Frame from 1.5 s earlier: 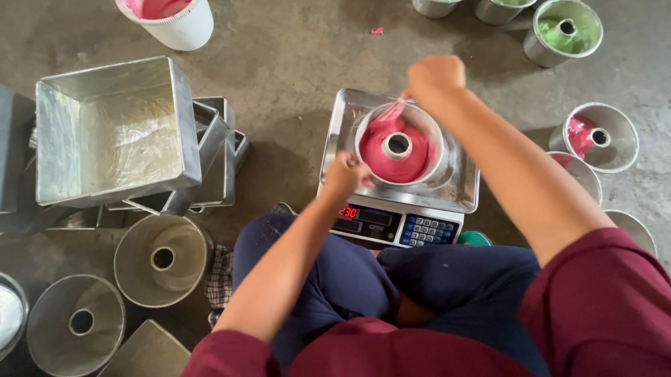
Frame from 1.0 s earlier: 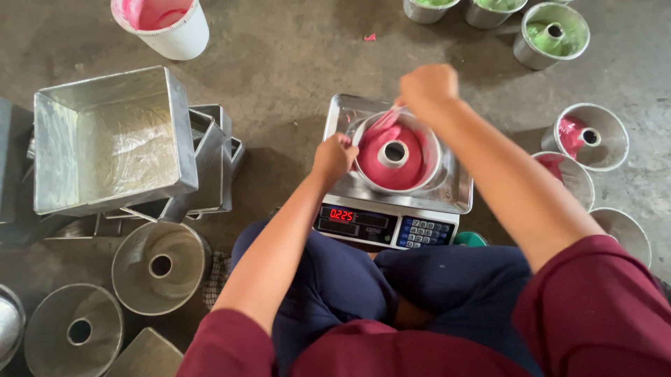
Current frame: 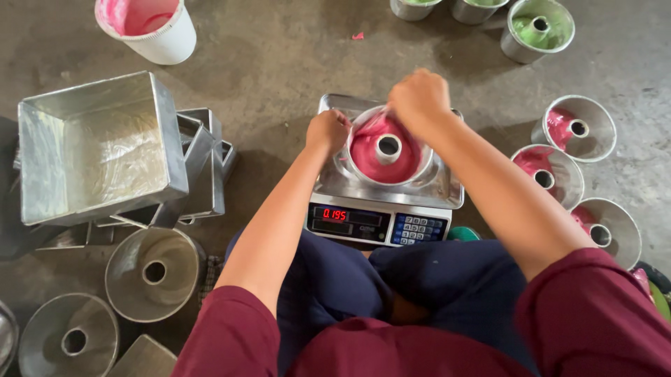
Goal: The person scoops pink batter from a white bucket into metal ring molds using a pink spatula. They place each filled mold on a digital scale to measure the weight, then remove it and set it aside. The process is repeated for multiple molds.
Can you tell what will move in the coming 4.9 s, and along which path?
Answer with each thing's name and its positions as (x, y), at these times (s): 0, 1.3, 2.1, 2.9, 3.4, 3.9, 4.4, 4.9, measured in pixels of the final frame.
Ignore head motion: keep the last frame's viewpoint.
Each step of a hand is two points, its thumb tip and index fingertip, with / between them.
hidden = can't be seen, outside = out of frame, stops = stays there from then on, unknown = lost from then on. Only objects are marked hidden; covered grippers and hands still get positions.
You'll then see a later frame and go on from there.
pink batter-coated spatula: (377, 117) (406, 116) (395, 116) (414, 145) (411, 172) (423, 155) (456, 164) (418, 154)
metal ring mold with pink batter: (388, 147) (382, 138) (380, 136) (384, 129) (388, 133) (391, 130) (405, 141) (388, 129)
left hand: (347, 127)/(347, 127) (350, 154)/(348, 159) (345, 131)/(334, 123) (362, 155)/(359, 157) (358, 150)/(354, 152) (361, 147)/(358, 148) (381, 158)/(374, 153) (360, 146)/(360, 147)
right hand: (395, 108)/(402, 105) (433, 115)/(437, 120) (423, 117)/(422, 117) (453, 162)/(450, 156) (449, 195)/(440, 180) (450, 189)/(435, 190) (487, 185)/(487, 184) (456, 192)/(443, 199)

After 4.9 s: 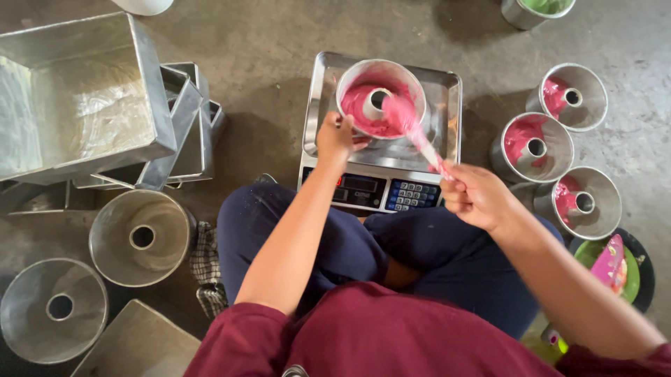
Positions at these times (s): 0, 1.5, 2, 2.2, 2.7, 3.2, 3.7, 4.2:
pink batter-coated spatula: (411, 127) (436, 37) (498, 38) (553, 79) (601, 118) (486, 64) (372, 104) (370, 87)
metal ring mold with pink batter: (535, 149) (535, 149) (535, 149) (535, 149) (535, 140) (431, 110) (394, 117) (388, 105)
left hand: (352, 118)/(352, 120) outside (449, 106)/(454, 104) (482, 153)/(482, 155) (491, 157)/(485, 159) (378, 129)/(376, 130) (354, 118)/(354, 111) (357, 117)/(354, 107)
right hand: (449, 165)/(435, 173) (428, 91)/(418, 88) (479, 96)/(467, 90) (530, 130)/(516, 123) (574, 165)/(561, 158) (490, 125)/(490, 115) (388, 98)/(390, 93) (381, 90)/(382, 81)

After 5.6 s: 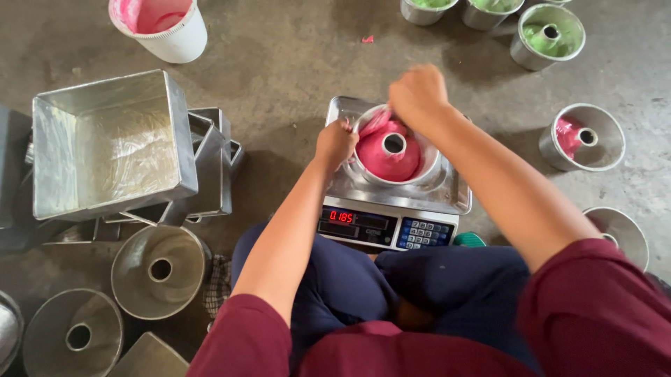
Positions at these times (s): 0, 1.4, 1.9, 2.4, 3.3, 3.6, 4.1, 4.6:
pink batter-coated spatula: (377, 121) (400, 112) (428, 130) (411, 171) (470, 154) (447, 177) (432, 135) (407, 143)
metal ring mold with pink batter: (394, 145) (393, 139) (393, 136) (389, 136) (417, 146) (433, 151) (408, 133) (401, 132)
left hand: (355, 138)/(353, 135) (356, 144)/(346, 136) (374, 161)/(368, 161) (361, 146)/(356, 148) (391, 156)/(385, 150) (419, 164)/(409, 159) (378, 141)/(374, 142) (368, 144)/(364, 146)
right hand: (400, 106)/(407, 104) (432, 116)/(430, 116) (460, 149)/(459, 144) (449, 195)/(438, 182) (504, 181)/(500, 182) (480, 196)/(474, 204) (463, 181)/(449, 187) (437, 179)/(438, 172)

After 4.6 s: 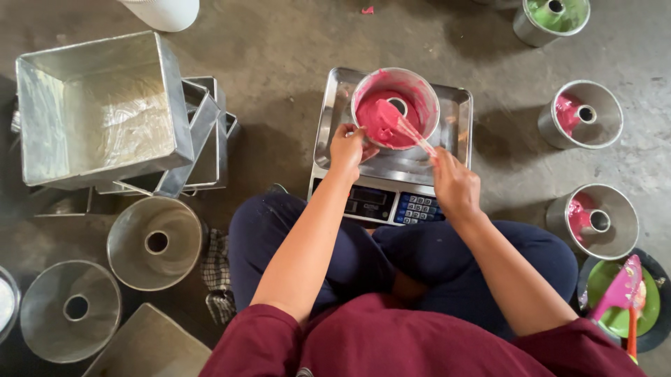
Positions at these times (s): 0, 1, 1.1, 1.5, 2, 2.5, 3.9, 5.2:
pink batter-coated spatula: (402, 124) (360, 3) (384, 4) (468, 22) (617, 130) (632, 139) (407, 114) (369, 103)
metal ring mold with pink batter: (394, 109) (283, 16) hidden hidden hidden hidden hidden hidden
metal ring mold with pink batter: (585, 115) (585, 115) (585, 115) (585, 115) (585, 115) (553, 120) (402, 122) (403, 128)
left hand: (363, 126)/(358, 129) (312, 53)/(288, 47) (337, 25)/(315, 17) (425, 56)/(428, 47) (525, 178)/(529, 175) (542, 138)/(539, 138) (356, 136)/(362, 139) (358, 117)/(362, 112)
right hand: (431, 159)/(432, 153) (363, 46)/(350, 48) (385, 33)/(372, 35) (463, 59)/(447, 59) (599, 176)/(580, 171) (621, 156)/(604, 150) (431, 114)/(425, 104) (379, 101)/(380, 88)

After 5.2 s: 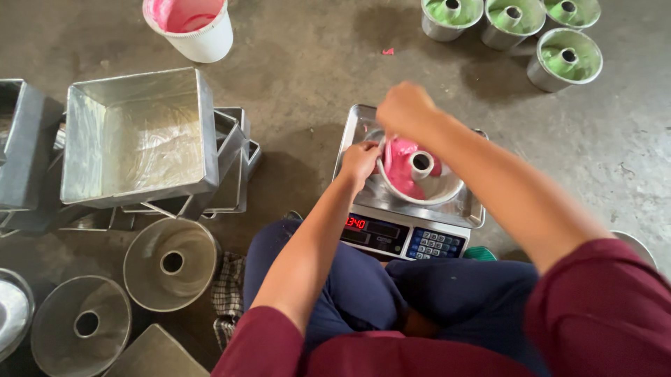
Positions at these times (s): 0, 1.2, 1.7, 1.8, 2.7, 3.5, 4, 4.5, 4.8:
pink batter-coated spatula: (391, 139) (396, 126) (394, 126) (411, 120) (398, 133) (428, 140) (406, 176) (437, 184) (430, 175)
metal ring mold with pink batter: (421, 164) (403, 156) (394, 156) (397, 150) (398, 155) (399, 149) stops
left hand: (377, 150)/(381, 146) (365, 148)/(362, 144) (357, 147)/(353, 143) (361, 161)/(361, 156) (360, 147)/(354, 139) (374, 169)/(370, 167) stops
right hand: (400, 139)/(402, 126) (411, 111)/(418, 108) (414, 117)/(418, 115) (433, 117)/(437, 115) (425, 127)/(430, 128) (454, 151)/(455, 156) (440, 195)/(430, 182) (480, 202)/(474, 192) (466, 201)/(465, 194)

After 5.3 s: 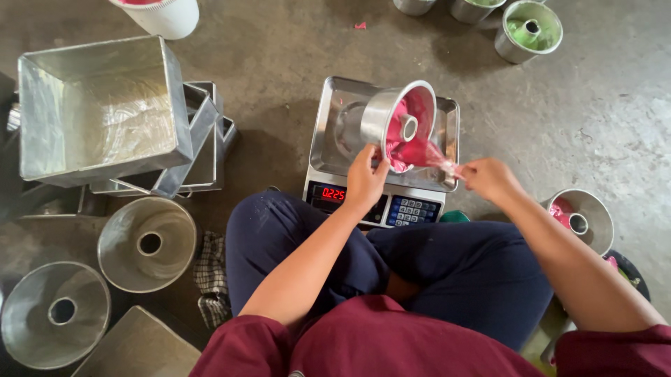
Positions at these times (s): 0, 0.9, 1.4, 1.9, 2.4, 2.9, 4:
pink batter-coated spatula: (428, 156) (386, 121) (376, 127) (373, 74) (405, 76) (468, 79) (618, 189)
metal ring mold with pink batter: (402, 126) (374, 110) (369, 110) (262, 113) outside hidden hidden
metal ring mold with pink batter: (580, 222) (580, 222) (580, 222) (580, 222) (580, 222) (580, 222) (595, 207)
left hand: (386, 159)/(382, 152) (345, 135)/(347, 136) (348, 134)/(347, 134) (255, 131)/(257, 132) (349, 49)/(340, 31) (414, 157)/(419, 152) (544, 194)/(534, 196)
right hand: (459, 169)/(458, 177) (413, 157)/(415, 154) (409, 156)/(409, 152) (376, 121)/(367, 122) (399, 120)/(389, 122) (453, 135)/(438, 133) (606, 208)/(591, 205)

